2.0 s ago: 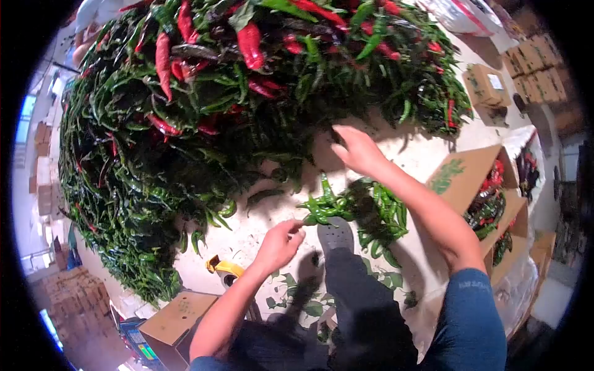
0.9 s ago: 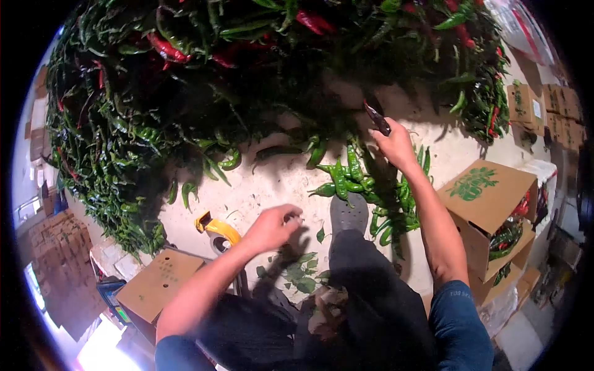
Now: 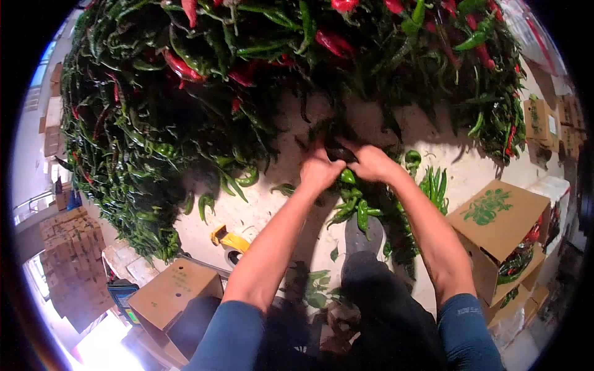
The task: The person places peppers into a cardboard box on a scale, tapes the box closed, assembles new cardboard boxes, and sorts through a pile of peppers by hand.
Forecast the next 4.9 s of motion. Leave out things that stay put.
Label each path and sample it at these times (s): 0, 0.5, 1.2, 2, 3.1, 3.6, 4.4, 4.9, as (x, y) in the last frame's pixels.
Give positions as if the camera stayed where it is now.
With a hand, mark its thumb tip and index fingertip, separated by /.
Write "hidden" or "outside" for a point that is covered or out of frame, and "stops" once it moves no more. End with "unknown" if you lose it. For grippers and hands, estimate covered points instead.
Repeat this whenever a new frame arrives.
dark purple pepper: (342, 153) (405, 181) (411, 178) (394, 184) (391, 201) (483, 319) hidden hidden
handful of dark green and red peppers: hidden hidden hidden (308, 216) (372, 194) (487, 305) hidden hidden
left hand: (341, 159)/(324, 133) (321, 151)/(318, 144) (299, 96)/(299, 90) (309, 202)/(316, 191) (369, 213)/(369, 205) (445, 340)/(454, 314) (308, 295)/(314, 290) (338, 312)/(335, 295)
right hand: (352, 167)/(340, 143) (416, 192)/(411, 179) (412, 187)/(408, 170) (387, 203)/(387, 186) (380, 219)/(389, 184) (466, 327)/(505, 295) (520, 310)/(520, 309) (404, 318)/(422, 299)

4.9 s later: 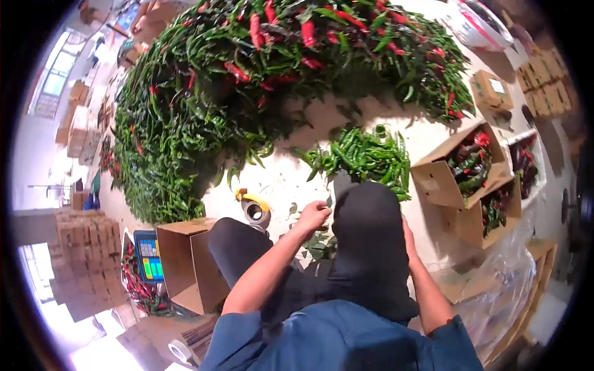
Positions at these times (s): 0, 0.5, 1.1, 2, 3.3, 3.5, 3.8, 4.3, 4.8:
large bunch of green peppers: (364, 158) (361, 155) (356, 154) (360, 149) (171, 128) (93, 250) (127, 286) (169, 278) hidden
left hand: (331, 210)/(328, 204) (320, 152)/(299, 150) (316, 152)/(308, 150) (364, 162)/(352, 142) (177, 176)/(143, 134) (111, 259)/(85, 235) (152, 298)/(125, 296) (176, 292)/(170, 282) (325, 186)/(317, 167)
right hand: (391, 232)/(400, 211) (391, 146)/(409, 137) (389, 152)/(392, 142) (369, 157)/(371, 144) (226, 129)/(219, 90) (119, 251)/(104, 217) (163, 277)/(130, 264) (174, 186)/(159, 172) (391, 197)/(407, 179)

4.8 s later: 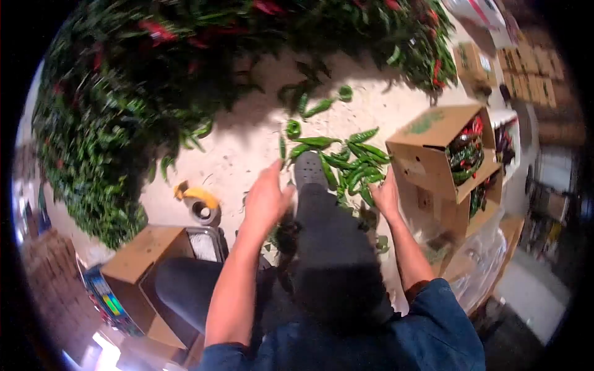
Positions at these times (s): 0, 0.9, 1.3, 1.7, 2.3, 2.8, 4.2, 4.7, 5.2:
small bunch of green peppers: (353, 162) (353, 162) (353, 162) (353, 162) (353, 162) (352, 161) (355, 162) (358, 155) (361, 131)
thick green pepper: (317, 142) (327, 139) (321, 137) (327, 137) (323, 129) (337, 155) (345, 144) (353, 143) hidden
short green pepper: (367, 195) (386, 184) (386, 166) (387, 186) (384, 179) (366, 141) hidden hidden hidden
left hand: (292, 187)/(279, 160) (315, 152)/(315, 131) (304, 144)/(302, 133) (311, 149)/(311, 135) (307, 137)/(307, 127) (339, 169)/(334, 174) (346, 159)/(335, 154) (352, 159)/(351, 141) (359, 143)/(360, 125)
right hand: (370, 183)/(389, 161) (382, 194)/(387, 181) (390, 168)/(391, 153) (393, 190)/(395, 171) (385, 181)/(388, 171) (374, 146)/(372, 140) (365, 171)/(376, 158) (363, 163)/(369, 148) (365, 144)/(364, 128)

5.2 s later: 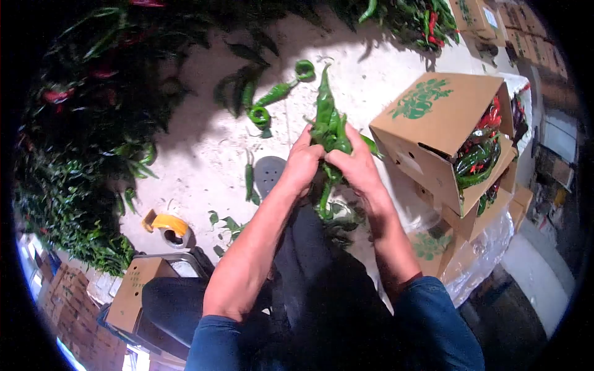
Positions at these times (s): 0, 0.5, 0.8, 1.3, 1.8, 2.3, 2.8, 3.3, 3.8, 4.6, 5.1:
small bunch of green peppers: (329, 125) hidden hidden (154, 355) hidden hidden hidden hidden hidden hidden hidden
curved green pepper: hidden hidden hidden hidden (325, 180) (356, 159) (315, 102) (299, 79) hidden hidden hidden
thin green pepper: (249, 179) (249, 179) (249, 179) (249, 179) (249, 179) (249, 166) (269, 164) hidden hidden hidden hidden
long green pepper: hidden hidden hidden (258, 138) (258, 138) (258, 138) (258, 138) (257, 141) (248, 125) (226, 109) hidden
tapered green pepper: (276, 94) (276, 94) (276, 94) (276, 94) (276, 94) (276, 94) (277, 99) (302, 80) hidden hidden hidden
curled green pepper: (304, 70) (304, 70) (304, 70) (304, 70) (304, 70) (304, 70) (304, 70) (299, 55) (293, 40) hidden hidden
coiled green pepper: (260, 116) (260, 116) (260, 116) (260, 116) (260, 116) (260, 116) (260, 116) (260, 116) (265, 86) (252, 77) (252, 77)

